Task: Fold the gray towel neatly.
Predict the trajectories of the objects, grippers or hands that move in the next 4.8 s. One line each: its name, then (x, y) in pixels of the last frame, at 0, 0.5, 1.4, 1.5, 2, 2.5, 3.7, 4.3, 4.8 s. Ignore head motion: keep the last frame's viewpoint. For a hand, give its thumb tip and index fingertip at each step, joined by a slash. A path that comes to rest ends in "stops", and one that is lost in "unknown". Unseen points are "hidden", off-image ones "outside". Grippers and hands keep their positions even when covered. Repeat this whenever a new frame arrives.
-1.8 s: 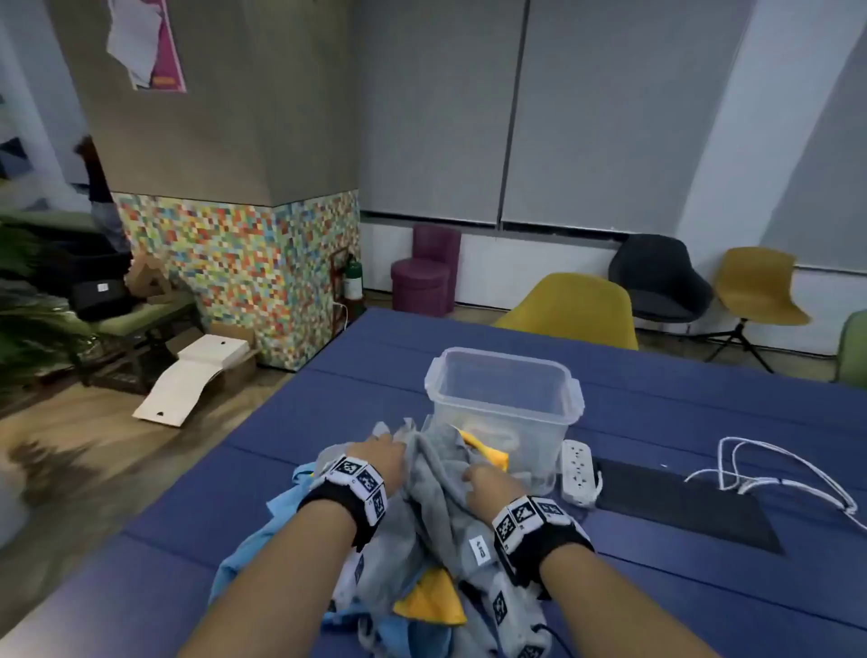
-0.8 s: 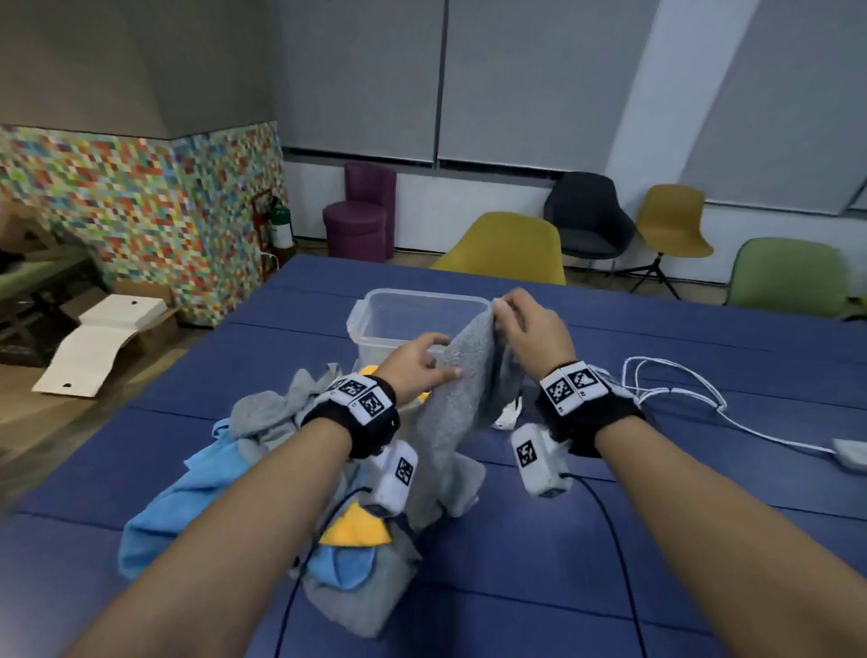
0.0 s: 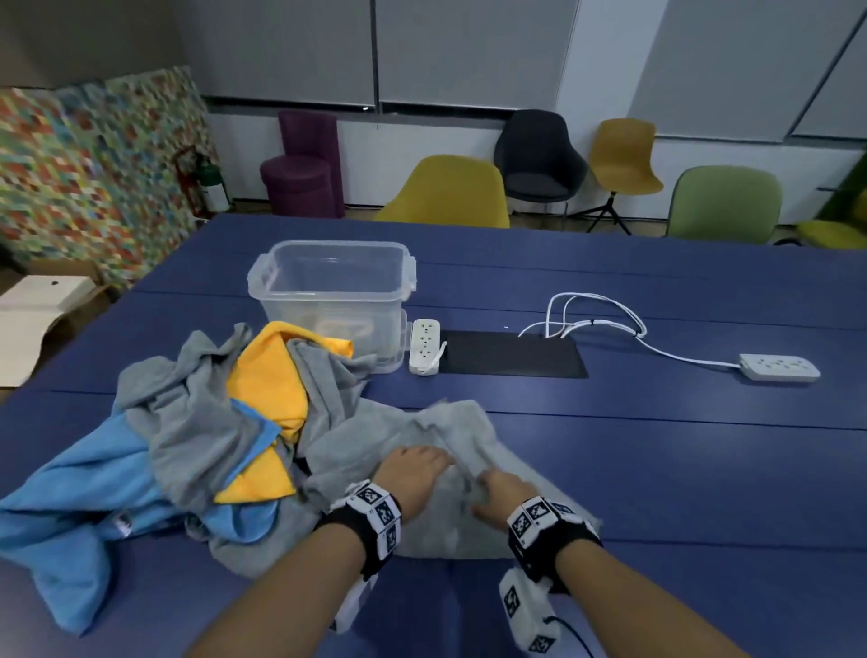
gray towel: (440, 475) (433, 466) (462, 360) (463, 411) (479, 459) (476, 461) (446, 427) (455, 525) (461, 489)
left hand: (427, 468)/(454, 448) (405, 427)/(402, 401) (324, 206)/(334, 200) (351, 267)/(361, 264) (365, 511)/(375, 470) (382, 568)/(379, 541) (323, 379)/(318, 384) (332, 465)/(321, 468) (359, 419)/(348, 417)
right hand: (475, 501)/(478, 483) (503, 461)/(515, 463) (626, 212)/(642, 209) (592, 271)/(604, 265) (605, 457)/(598, 448) (536, 484)/(531, 461) (553, 413)/(549, 408) (557, 449)/(581, 461) (560, 414)/(565, 412)

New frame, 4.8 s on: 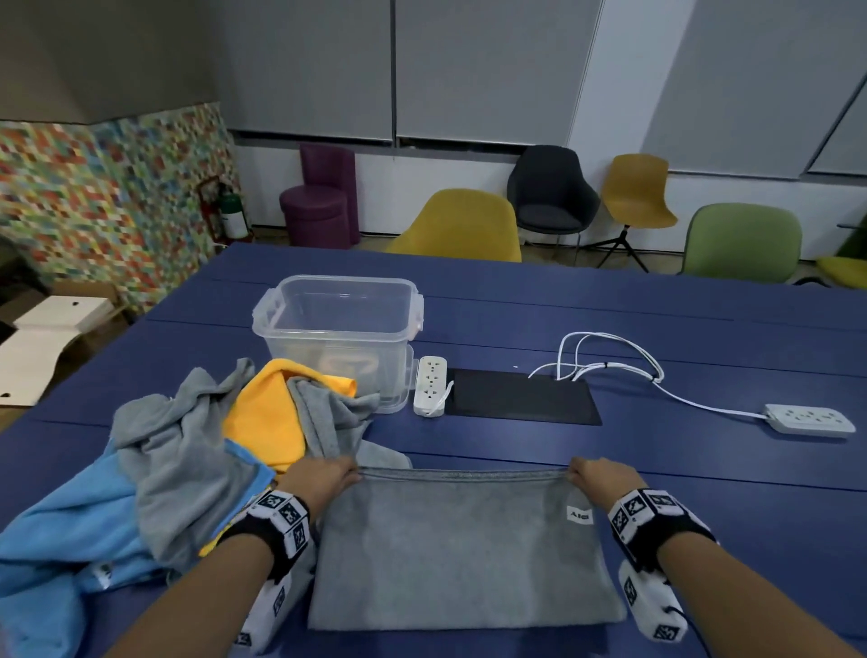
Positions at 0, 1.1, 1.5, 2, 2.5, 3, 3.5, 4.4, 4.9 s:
gray towel: (463, 549) (458, 545) (461, 536) (467, 550) (470, 564) (469, 566) (466, 568) (451, 567) (458, 564)
left hand: (358, 468)/(347, 464) (361, 468)/(366, 460) (366, 454)/(360, 454) (307, 583)/(324, 540) outside/(330, 594) (440, 550)/(433, 524) (383, 556)/(369, 548) (361, 550)/(341, 511) (346, 546)/(328, 543)
right hand: (572, 469)/(577, 467) (557, 470)/(562, 469) (567, 459)/(558, 455) (612, 564)/(603, 532) outside/(603, 601) (446, 551)/(462, 541) (547, 562)/(566, 552) (449, 563)/(464, 531) (398, 578)/(409, 517)

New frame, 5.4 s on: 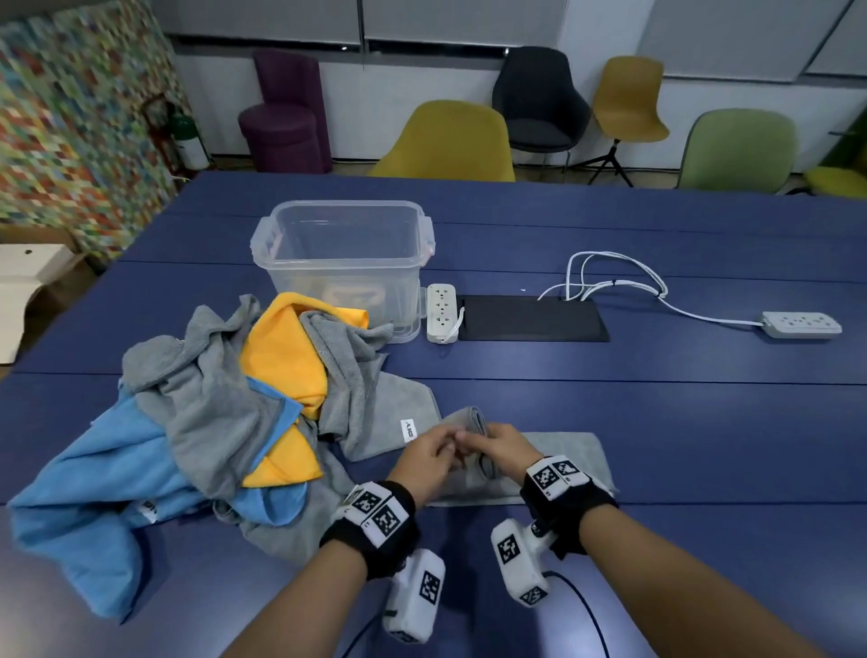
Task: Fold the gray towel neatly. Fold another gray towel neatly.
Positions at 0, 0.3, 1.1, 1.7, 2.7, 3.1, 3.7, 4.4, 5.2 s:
gray towel: (508, 464) (514, 464) (457, 455) (475, 433) (476, 447) (492, 417) (487, 361) stops
gray towel: (363, 391) (363, 391) (363, 391) (363, 391) (363, 391) (363, 391) (363, 391) (371, 379) (403, 362)
left hand: (449, 447)/(466, 433) (467, 462)/(452, 429) (394, 445)/(376, 436) (448, 413)/(437, 378) (459, 422)/(434, 421) (483, 392)/(464, 388) (486, 357)/(469, 345) (392, 385)/(390, 383) (429, 361)/(398, 341)
right hand: (458, 435)/(459, 447) (490, 459)/(499, 438) (431, 466)/(418, 445) (487, 442)/(491, 431) (500, 420)/(517, 406) (510, 392)/(517, 385) (498, 357)/(494, 333) (431, 396)/(435, 385) (450, 320)/(447, 313)

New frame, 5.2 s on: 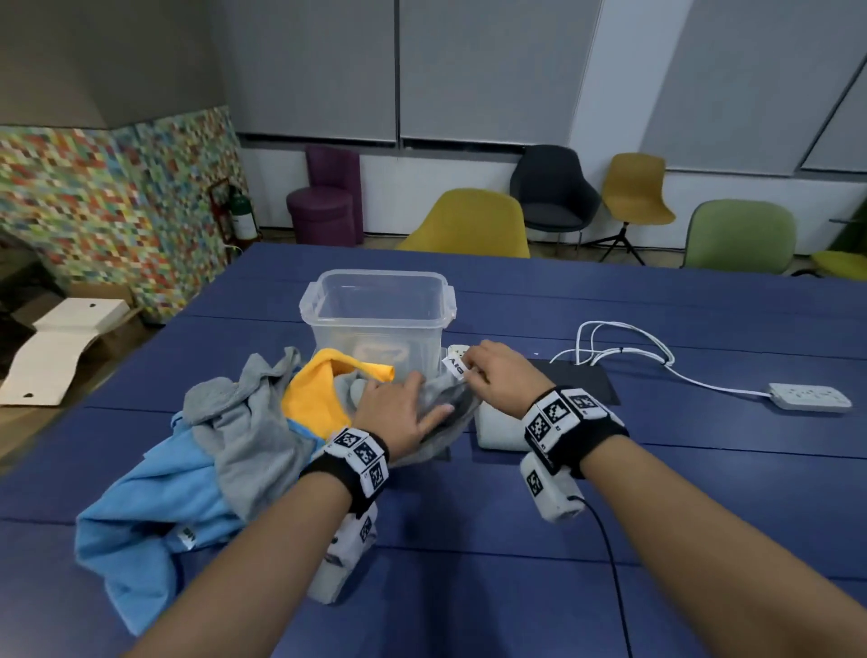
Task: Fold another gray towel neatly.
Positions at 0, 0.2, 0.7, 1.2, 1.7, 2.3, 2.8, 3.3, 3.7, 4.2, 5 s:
gray towel: (427, 407) (450, 394) (522, 430) (530, 402) (523, 491) (494, 535) (500, 539) (505, 527) (508, 567) (511, 548) (508, 523)
left hand: (450, 404)/(423, 389) (429, 374)/(423, 358) (428, 316)/(406, 317) (368, 246)/(379, 244) (384, 422)/(398, 427) (388, 449)/(379, 450) (389, 457)/(400, 446) (404, 464)/(401, 452) (396, 521)/(402, 499) (396, 460)/(392, 464) (397, 453)/(392, 458)
right hand: (469, 371)/(467, 366) (509, 343)/(506, 335) (686, 282)/(681, 297) (725, 297)/(738, 238) (668, 486)/(685, 497) (596, 469)/(602, 469) (577, 494)/(583, 504) (611, 459)/(614, 448) (617, 547)/(605, 526) (630, 483)/(624, 492) (624, 462)/(622, 470)

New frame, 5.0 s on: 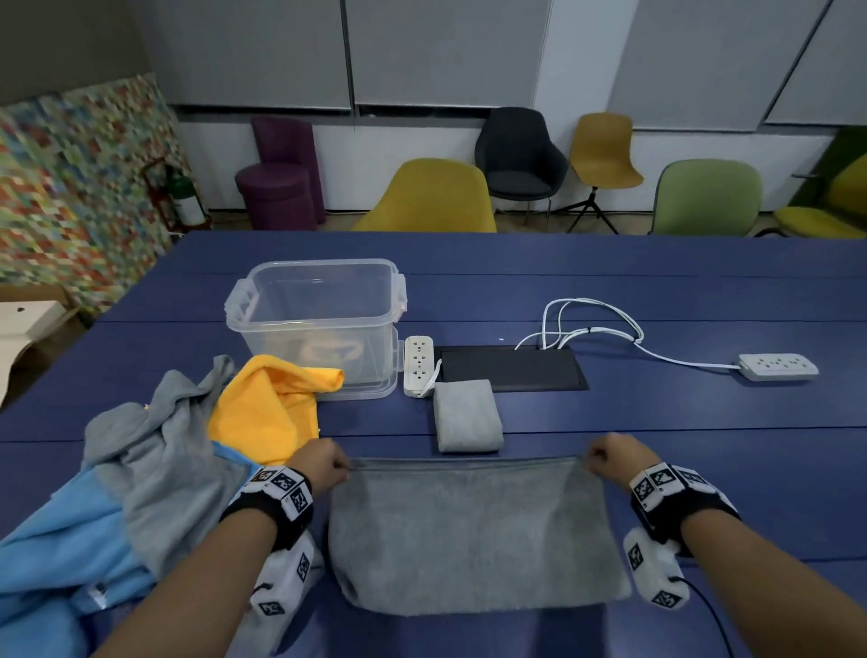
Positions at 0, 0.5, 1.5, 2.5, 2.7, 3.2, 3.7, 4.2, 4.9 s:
gray towel: (471, 535) (466, 428) (484, 520) (482, 521) (477, 520) (471, 519) (476, 518) (473, 503) (467, 485)
left hand: (346, 470)/(341, 475) (302, 419)/(304, 421) (326, 542)/(331, 552) (379, 530)/(369, 549) (348, 529)/(323, 555) (452, 535)/(439, 495) (434, 599)/(443, 549) (340, 519)/(334, 524) (346, 460)/(342, 461)
right hand: (592, 459)/(590, 467) (639, 408)/(625, 399) (439, 551)/(426, 508) (421, 581)/(408, 518) (421, 585)/(408, 518) (453, 532)/(478, 492) (469, 584)/(474, 545) (570, 554)/(564, 534) (588, 470)/(590, 477)

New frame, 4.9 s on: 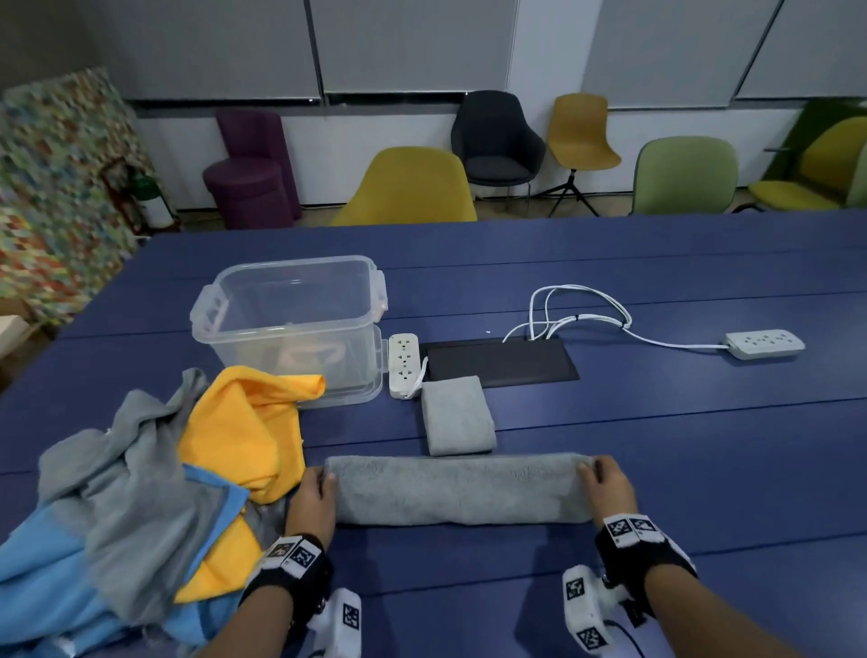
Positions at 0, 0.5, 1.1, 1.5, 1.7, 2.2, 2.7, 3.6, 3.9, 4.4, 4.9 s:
gray towel: (461, 490) (452, 490) (455, 489) (454, 494) (453, 494) (452, 497) (459, 494) (442, 515) (459, 518) (461, 519) (506, 516)
left hand: (331, 473)/(328, 473) (333, 466)/(324, 467) (425, 491)/(409, 452) (435, 494)/(429, 457) (425, 494)/(420, 458) (374, 484)/(357, 484) (348, 494)/(329, 502) (388, 497)/(402, 482) (399, 520)/(397, 480) (392, 508)/(365, 509) (498, 505)/(511, 495)
right hand: (584, 465)/(587, 472) (568, 450)/(577, 463) (482, 494)/(496, 489) (449, 492)/(459, 493) (464, 492)/(478, 457) (520, 487)/(542, 479) (398, 517)/(400, 466) (410, 500)/(405, 501) (432, 503)/(445, 480) (443, 498)/(436, 496) (505, 510)/(506, 505)

